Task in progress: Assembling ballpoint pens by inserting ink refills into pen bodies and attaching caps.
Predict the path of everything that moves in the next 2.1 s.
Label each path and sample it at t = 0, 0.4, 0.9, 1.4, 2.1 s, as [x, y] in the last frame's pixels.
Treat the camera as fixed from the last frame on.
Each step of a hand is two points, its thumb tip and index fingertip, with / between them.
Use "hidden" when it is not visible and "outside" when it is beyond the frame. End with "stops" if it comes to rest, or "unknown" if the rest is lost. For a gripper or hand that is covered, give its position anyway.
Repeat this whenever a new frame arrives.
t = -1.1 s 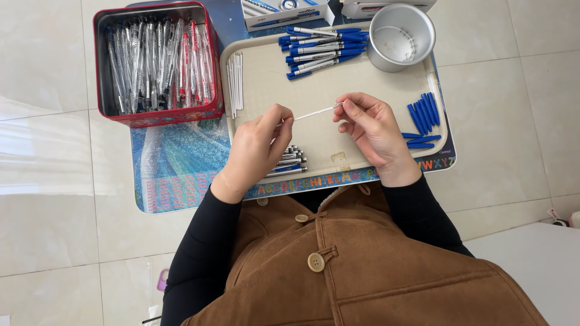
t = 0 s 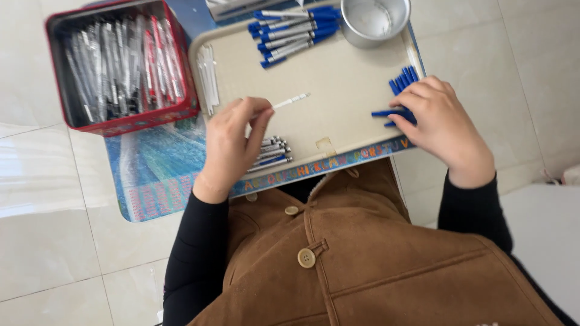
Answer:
white ink refill: [283, 103] [282, 105] [276, 109] [273, 107] [252, 101]
blue plastic pen piece: [390, 113] [372, 104] [315, 107] stops
left hand: [268, 110]/[267, 113] [267, 108]/[268, 112] [263, 106]/[262, 112] [261, 105]/[260, 110] [242, 108]/[250, 111]
right hand: [390, 122]/[391, 107] [377, 109]/[373, 102] [320, 110]/[313, 102] stops

